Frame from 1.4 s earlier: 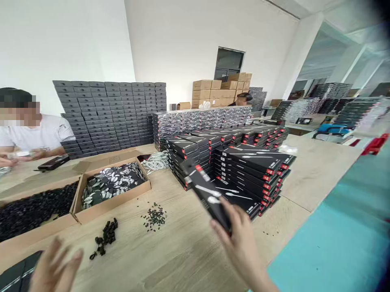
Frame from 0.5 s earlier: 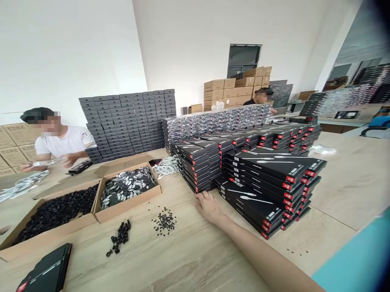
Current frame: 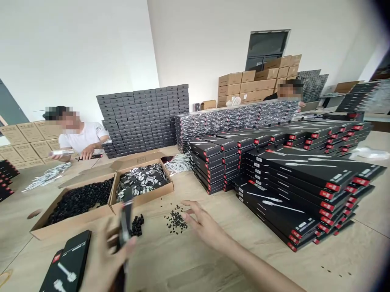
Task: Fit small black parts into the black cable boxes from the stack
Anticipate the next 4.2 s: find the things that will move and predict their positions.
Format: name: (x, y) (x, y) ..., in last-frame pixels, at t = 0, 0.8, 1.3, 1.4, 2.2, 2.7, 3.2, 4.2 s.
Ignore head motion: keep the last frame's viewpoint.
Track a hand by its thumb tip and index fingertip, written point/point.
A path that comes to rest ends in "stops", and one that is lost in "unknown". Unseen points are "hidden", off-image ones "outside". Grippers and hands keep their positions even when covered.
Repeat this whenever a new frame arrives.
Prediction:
black cable box: (115, 252) (167, 250) (148, 253) (147, 250) (143, 263) (177, 266) (176, 266) (173, 274)
right hand: (186, 215)/(183, 204) (173, 222)/(167, 223) (160, 248)/(165, 263) (161, 247)/(166, 263) outside/(148, 271) (175, 223)/(177, 219) (176, 224)/(175, 226) (175, 222)/(167, 228)

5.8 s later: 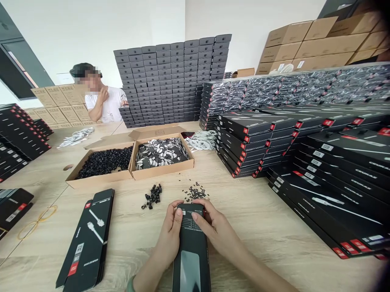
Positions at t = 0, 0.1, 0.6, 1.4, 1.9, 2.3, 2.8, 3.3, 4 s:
black cable box: (191, 252) (191, 252) (191, 252) (193, 251) (195, 254) (195, 256) (180, 225) (187, 266) (184, 258)
left hand: (180, 206)/(185, 204) (180, 207)/(185, 203) (181, 207)/(186, 206) (186, 211)/(180, 206) (182, 209)/(183, 209) (186, 211)/(185, 209) (145, 196)/(172, 211) (195, 257)/(207, 243) (190, 243)/(200, 225)
right hand: (194, 212)/(191, 203) (194, 212)/(190, 205) (195, 212)/(191, 209) (197, 209)/(192, 205) (196, 207)/(192, 212) (195, 209)/(190, 207) (207, 224)/(205, 209) (204, 215)/(195, 203) (203, 204)/(198, 202)

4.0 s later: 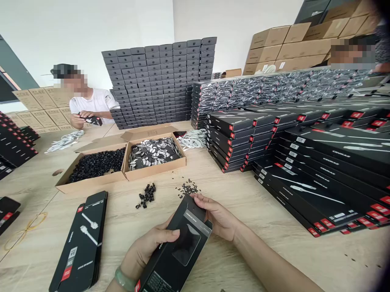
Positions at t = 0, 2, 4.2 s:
black cable box: (177, 250) (180, 226) (177, 240)
left hand: (182, 234)/(192, 218) (167, 199)/(191, 212) (177, 207)/(185, 199)

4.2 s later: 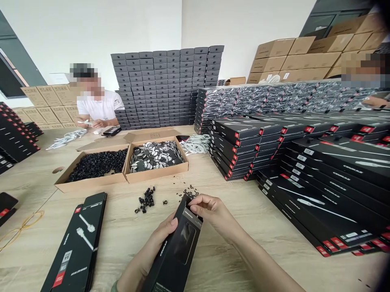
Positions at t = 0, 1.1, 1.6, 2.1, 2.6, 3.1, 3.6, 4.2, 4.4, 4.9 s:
black cable box: (177, 250) (307, 196) (308, 200) (313, 197) stops
black cable box: (78, 244) (78, 244) (85, 250) (94, 257) (179, 241) (168, 218) (166, 212) (181, 241) (184, 233) (188, 227)
left hand: (178, 215)/(187, 206) (125, 211)/(109, 198) unknown
right hand: (191, 205)/(192, 207) (342, 223)/(336, 196) (310, 205)/(310, 189) (234, 202)/(229, 184) (193, 195)/(202, 202) (174, 213)/(170, 215) (178, 224)/(168, 208) (189, 201)/(188, 191) (189, 207)/(185, 205) (189, 206)/(188, 211)

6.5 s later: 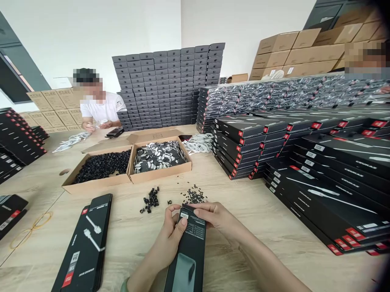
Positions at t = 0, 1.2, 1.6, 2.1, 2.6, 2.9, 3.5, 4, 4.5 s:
black cable box: (188, 253) (187, 256) (181, 249) (177, 215) (186, 255) (186, 250) (187, 240) (193, 236) (179, 223)
left hand: (184, 215)/(182, 209) (186, 220)/(183, 202) (177, 207)/(178, 201) (154, 197)/(150, 196) (189, 248)/(199, 232) (184, 232)/(195, 222) (180, 220)/(192, 215) (183, 227)/(205, 243) (168, 204)/(193, 214)
right hand: (193, 208)/(186, 208) (190, 205)/(191, 222) (190, 206)/(186, 197) (190, 208)/(186, 202) (196, 208)/(189, 202) (199, 203)/(194, 200) (195, 207)/(194, 209) (180, 201)/(177, 200) unknown

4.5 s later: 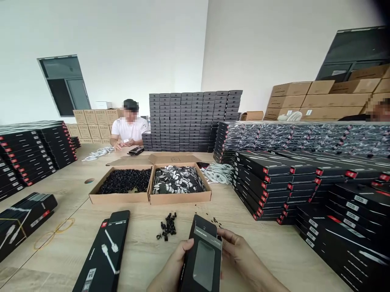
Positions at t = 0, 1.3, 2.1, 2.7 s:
black cable box: (203, 260) outside outside outside
left hand: (192, 234)/(217, 252) (217, 276)/(218, 249) (207, 264)/(209, 244) (213, 271)/(215, 247)

